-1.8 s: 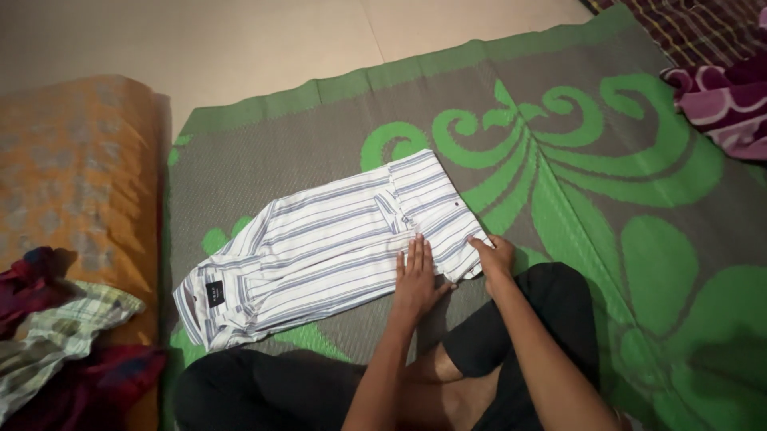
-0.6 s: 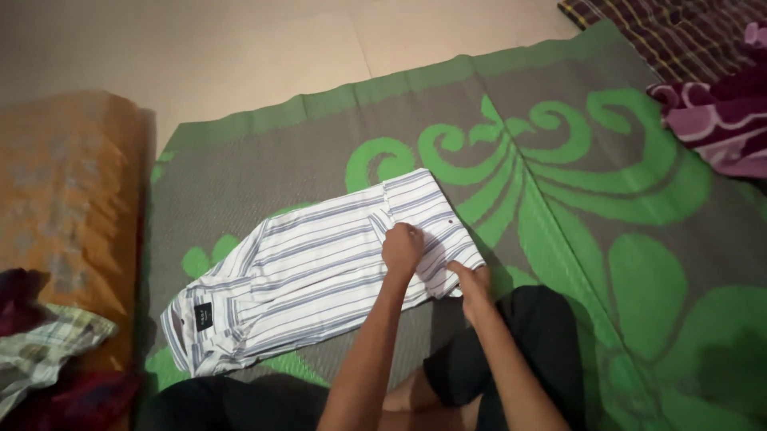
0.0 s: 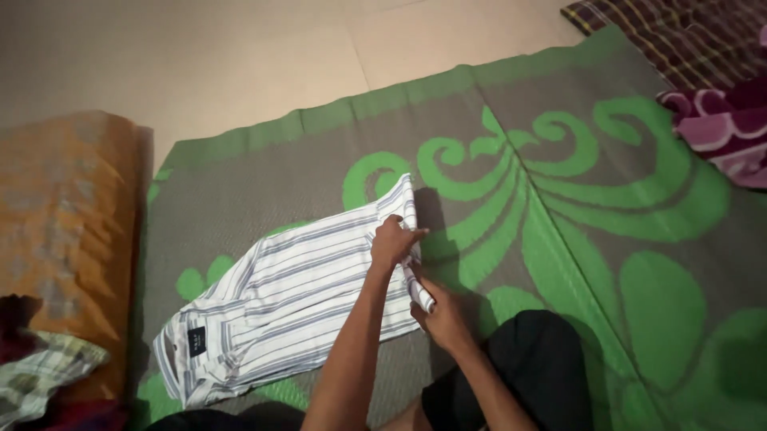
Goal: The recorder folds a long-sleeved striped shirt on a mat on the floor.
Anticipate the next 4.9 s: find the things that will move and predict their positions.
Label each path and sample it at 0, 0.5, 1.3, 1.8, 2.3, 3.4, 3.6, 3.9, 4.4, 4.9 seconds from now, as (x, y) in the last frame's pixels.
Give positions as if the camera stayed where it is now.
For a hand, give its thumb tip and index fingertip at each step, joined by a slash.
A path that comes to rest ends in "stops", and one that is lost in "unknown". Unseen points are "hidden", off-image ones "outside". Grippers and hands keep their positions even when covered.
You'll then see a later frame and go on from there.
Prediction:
white striped long-sleeved shirt: (306, 293) (298, 302) (284, 306) (278, 308) (278, 306) (271, 311) (270, 306) (280, 309) stops
left hand: (419, 225)/(398, 220) (383, 247)/(383, 241) (348, 259)/(344, 262) (338, 267)/(328, 268) (333, 271)/(323, 272) (361, 307)/(351, 275) (349, 303)/(329, 274) (354, 305)/(342, 277) (358, 304)/(339, 278) (356, 302)/(334, 279)
right hand: (411, 305)/(416, 270) (401, 329)/(390, 290) (374, 345)/(358, 321) (370, 350)/(353, 328) (361, 323)/(365, 296) (373, 300)/(372, 265) (388, 298)/(389, 263) (379, 301)/(371, 269) (358, 305)/(358, 276) (362, 300)/(372, 265)

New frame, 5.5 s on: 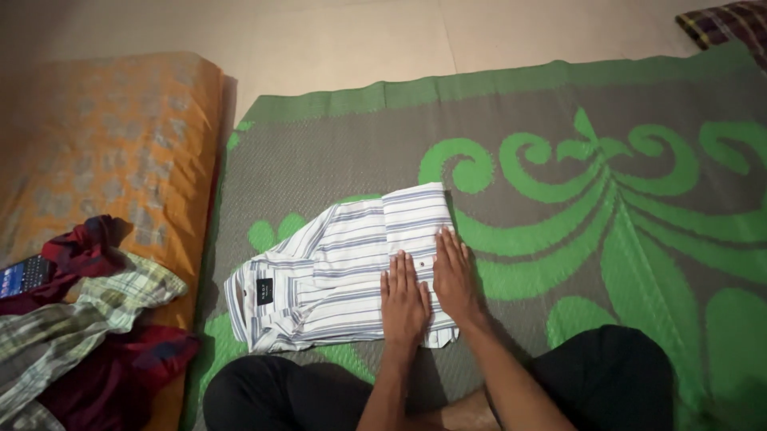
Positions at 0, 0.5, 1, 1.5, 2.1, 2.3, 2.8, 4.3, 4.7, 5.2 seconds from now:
left hand: (422, 284)/(405, 255) (422, 286)/(406, 258) (420, 286)/(403, 258) (414, 281)/(402, 255) (424, 233)/(399, 205) (424, 223)/(392, 197) (397, 200)/(373, 180) (412, 201)/(399, 179) (427, 279)/(418, 254) (427, 288)/(411, 258)
right hand: (436, 259)/(443, 233) (410, 224)/(434, 197) (421, 217)/(439, 192) (429, 264)/(438, 239) (427, 262)/(434, 238) (426, 264)/(434, 239) (428, 267)/(435, 242) (429, 264)/(436, 238) (435, 265)/(439, 237) (437, 287)/(472, 255)

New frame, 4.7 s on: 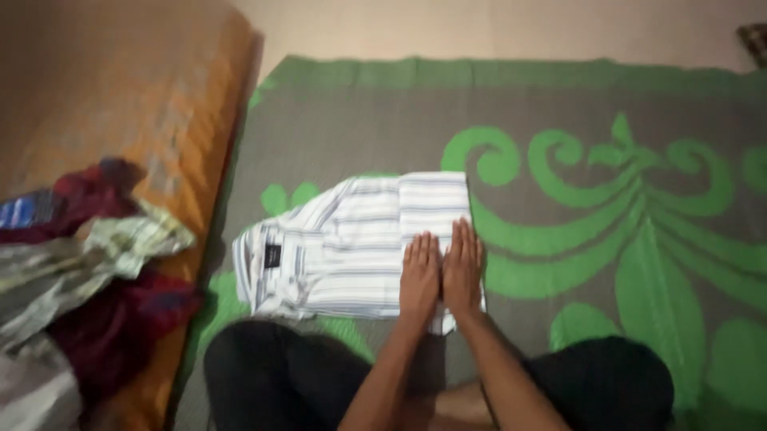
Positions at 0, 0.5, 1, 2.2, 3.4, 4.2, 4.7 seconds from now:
white striped long-sleeved shirt: (363, 249) (362, 250) (356, 255) (361, 251) (410, 248) (413, 249) (416, 248)
left hand: (437, 265)/(432, 240) (437, 275)/(425, 242) (442, 288)/(427, 254) (453, 301)/(396, 268) (475, 309)/(472, 301) (468, 287)/(475, 295) (468, 291)/(466, 290)
right hand: (447, 253)/(456, 226) (446, 275)/(487, 249) (470, 276)/(486, 256) (464, 259)/(482, 256) (535, 282)/(538, 278) (531, 260)/(506, 289) (507, 274)/(508, 285)

